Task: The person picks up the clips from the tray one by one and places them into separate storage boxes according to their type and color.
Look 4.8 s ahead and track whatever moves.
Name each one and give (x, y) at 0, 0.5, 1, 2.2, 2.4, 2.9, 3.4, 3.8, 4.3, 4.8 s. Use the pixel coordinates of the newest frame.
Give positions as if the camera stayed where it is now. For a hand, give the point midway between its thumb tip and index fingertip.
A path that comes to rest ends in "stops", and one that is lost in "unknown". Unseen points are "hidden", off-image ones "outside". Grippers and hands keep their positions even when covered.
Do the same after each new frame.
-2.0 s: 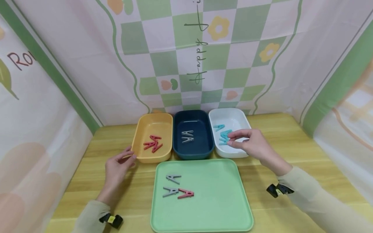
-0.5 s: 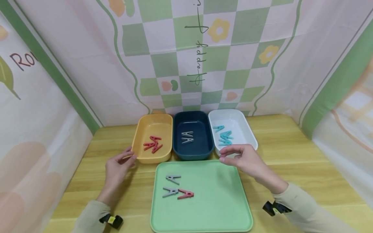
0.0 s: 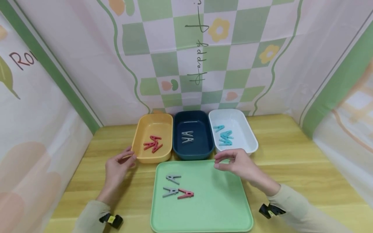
right hand: (222, 162) (214, 168) (207, 175) (198, 191) (198, 193) (198, 195) (199, 194) (199, 193) stops

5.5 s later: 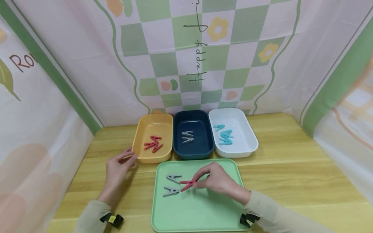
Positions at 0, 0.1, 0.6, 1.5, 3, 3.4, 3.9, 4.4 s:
red clothespin: (188, 184) (188, 184) (189, 179) (185, 169) (172, 137) (165, 133) (159, 131) (157, 131)
right hand: (200, 184) (201, 183) (203, 179) (200, 168) (185, 137) (178, 132) (172, 129) (169, 129)

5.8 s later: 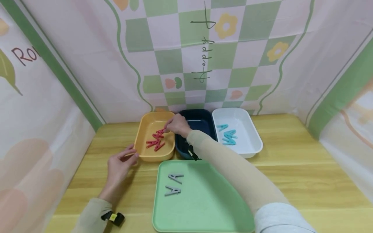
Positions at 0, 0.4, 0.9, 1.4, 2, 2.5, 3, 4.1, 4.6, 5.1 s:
right hand: (172, 130) (173, 125) (172, 128) (176, 141) (190, 159) (200, 168) (204, 171) (200, 172) (199, 172) (197, 174)

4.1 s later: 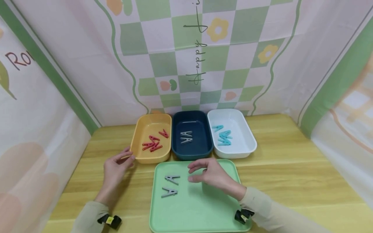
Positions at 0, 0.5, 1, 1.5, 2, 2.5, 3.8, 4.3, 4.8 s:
gray clothespin: (172, 179) (172, 179) (172, 179) (172, 179) (172, 179) (172, 179) (174, 178) (175, 172) (179, 162)
right hand: (196, 172) (195, 173) (193, 175) (186, 175) (182, 180) (184, 180) (185, 179) (187, 171) (191, 162)

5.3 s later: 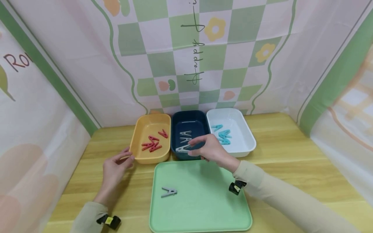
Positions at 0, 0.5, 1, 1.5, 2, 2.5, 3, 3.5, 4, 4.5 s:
gray clothespin: (183, 150) (185, 141) (184, 138) (186, 137) (186, 137) (186, 150) stops
right hand: (196, 149) (198, 141) (196, 137) (197, 136) (195, 136) (197, 135) (198, 141) (201, 148) (201, 157) (195, 165)

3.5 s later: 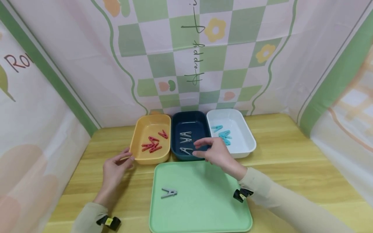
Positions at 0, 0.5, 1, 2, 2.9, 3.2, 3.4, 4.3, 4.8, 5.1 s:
gray clothespin: (170, 193) (170, 193) (170, 193) (170, 193) (170, 193) (170, 193) (170, 193) (172, 190) (175, 176) (178, 169)
right hand: (201, 149) (201, 158) (195, 166) (181, 186) (181, 194) (181, 195) (182, 194) (184, 189) (187, 175) (190, 169)

